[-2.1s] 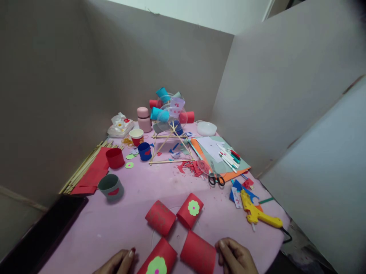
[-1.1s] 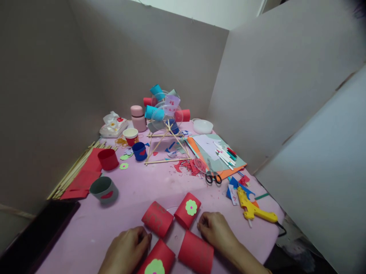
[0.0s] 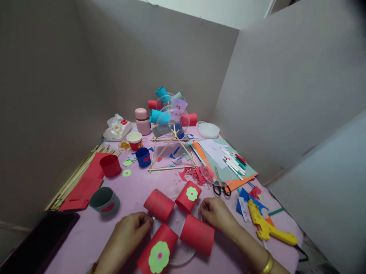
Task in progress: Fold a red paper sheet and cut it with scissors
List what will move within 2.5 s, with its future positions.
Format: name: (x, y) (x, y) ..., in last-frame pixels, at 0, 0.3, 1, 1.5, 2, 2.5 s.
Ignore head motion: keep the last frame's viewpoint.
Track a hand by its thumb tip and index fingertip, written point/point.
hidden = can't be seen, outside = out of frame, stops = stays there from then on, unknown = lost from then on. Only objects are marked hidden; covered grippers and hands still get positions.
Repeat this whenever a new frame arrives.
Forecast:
clear plastic disc with four red paper cups: (175, 223) (170, 205) (167, 193) stops
left hand: (150, 219)/(146, 234) (149, 203)/(145, 213) (149, 188)/(146, 198) (143, 192)/(143, 193) (153, 215)/(140, 198) (112, 163)/(109, 164)
right hand: (204, 211)/(199, 215) (196, 195)/(193, 199) (190, 186)/(188, 189) (193, 183)/(193, 180) (184, 206)/(195, 182) (195, 198)/(198, 186)

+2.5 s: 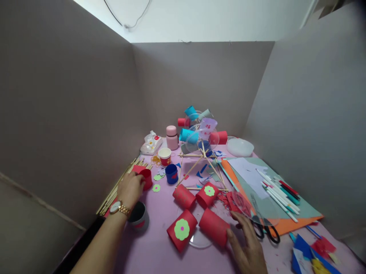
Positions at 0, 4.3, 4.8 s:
left hand: (148, 176)/(146, 176) (185, 246)/(179, 233) unknown
right hand: (229, 231)/(232, 215) (218, 247)/(221, 245) (217, 243)/(219, 230)

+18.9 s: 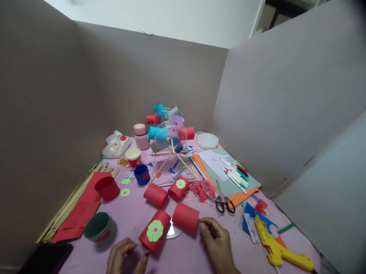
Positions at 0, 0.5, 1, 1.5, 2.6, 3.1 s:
right hand: (201, 223)/(198, 223) (180, 192)/(185, 171) (177, 198)/(179, 175) stops

